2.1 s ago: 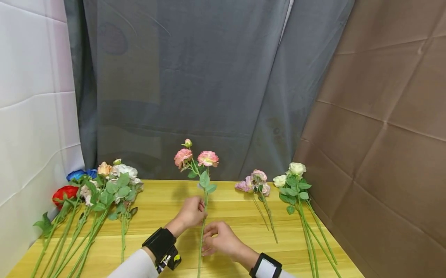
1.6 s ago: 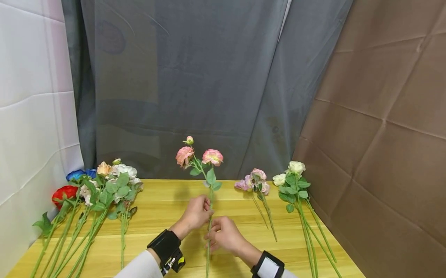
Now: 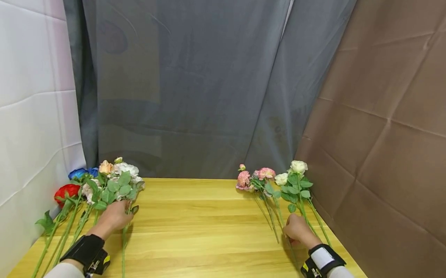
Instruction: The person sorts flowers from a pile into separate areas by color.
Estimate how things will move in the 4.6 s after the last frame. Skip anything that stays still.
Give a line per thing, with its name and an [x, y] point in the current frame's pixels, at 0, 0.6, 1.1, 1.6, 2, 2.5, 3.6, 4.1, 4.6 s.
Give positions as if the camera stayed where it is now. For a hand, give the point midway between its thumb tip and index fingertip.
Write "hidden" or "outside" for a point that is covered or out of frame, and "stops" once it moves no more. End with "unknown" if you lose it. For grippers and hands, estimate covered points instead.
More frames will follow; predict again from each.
single white rose: [118, 188] [118, 188] [118, 188] [120, 188] [122, 191] [118, 192] [132, 190] [168, 186] [196, 188]
right hand: [293, 231] [292, 232] [293, 223] [292, 215] [288, 217] [289, 218] [277, 215] [225, 215] [197, 228]

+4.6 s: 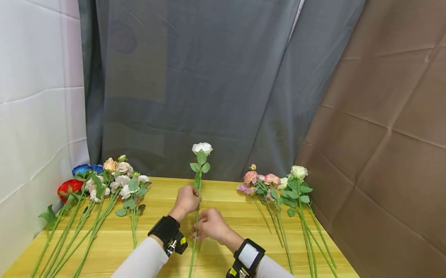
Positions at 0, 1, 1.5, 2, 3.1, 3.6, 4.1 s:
single white rose: [199, 188] [230, 202] [234, 210] [234, 210] [223, 213] stops
white flower spray with bud: [134, 207] [134, 207] [134, 207] [136, 208] [152, 203] [167, 198] [192, 200]
left hand: [203, 200] [146, 208] [136, 227] [139, 223] [154, 220] [171, 215] [196, 218]
right hand: [199, 227] [238, 229] [247, 236] [246, 237] [235, 237] [224, 221] [199, 231]

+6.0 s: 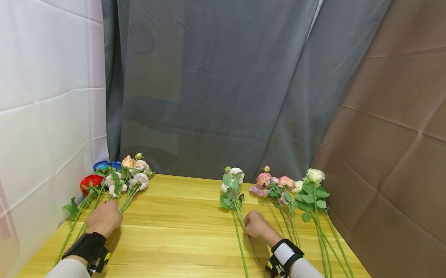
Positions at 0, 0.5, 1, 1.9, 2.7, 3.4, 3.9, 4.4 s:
single peach rose: [118, 189] [117, 189] [115, 188] [153, 185] [194, 191] [202, 193] [205, 205] [205, 213]
right hand: [253, 229] [248, 228] [251, 226] [249, 215] [200, 228] [208, 230] [214, 243] [216, 247]

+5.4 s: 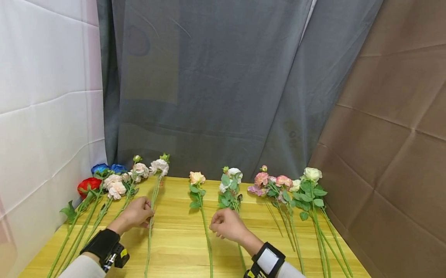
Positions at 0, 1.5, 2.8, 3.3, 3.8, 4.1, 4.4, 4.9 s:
pale lilac-white flower with bud: [154, 196] [198, 188] [204, 208] stops
blush flower spray with leaves: [130, 194] [130, 194] [130, 194] [130, 194] [130, 194] [138, 190] [150, 186] [184, 191]
left hand: [158, 211] [179, 211] unknown
right hand: [215, 227] [206, 227] [219, 236] [217, 235] [219, 228] [218, 224] [211, 221] [186, 236]

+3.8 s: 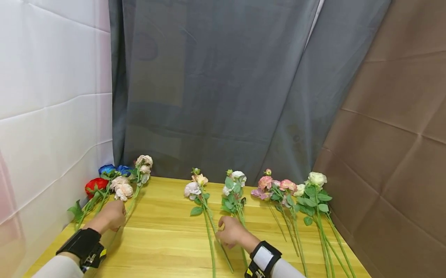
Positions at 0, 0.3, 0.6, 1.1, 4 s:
blush flower spray with leaves: [136, 195] [143, 191] [155, 187] [188, 192] [203, 202]
blush two-bloom flower spray: [115, 203] [115, 203] [115, 203] [115, 203] [145, 201]
left hand: [124, 216] [134, 215] [155, 212] [190, 217] [146, 210]
right hand: [222, 230] [221, 226] [214, 223] [189, 237] [202, 229]

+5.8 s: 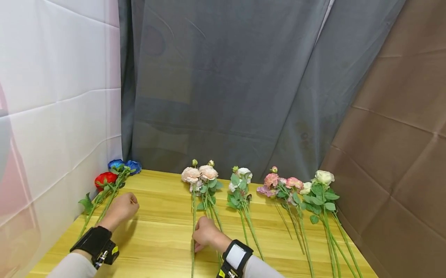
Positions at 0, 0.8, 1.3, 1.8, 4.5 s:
blue rose: [115, 172] [115, 172] [120, 175] [118, 171] [157, 181]
right hand: [201, 237] [202, 228] [209, 220] [207, 215] [180, 228]

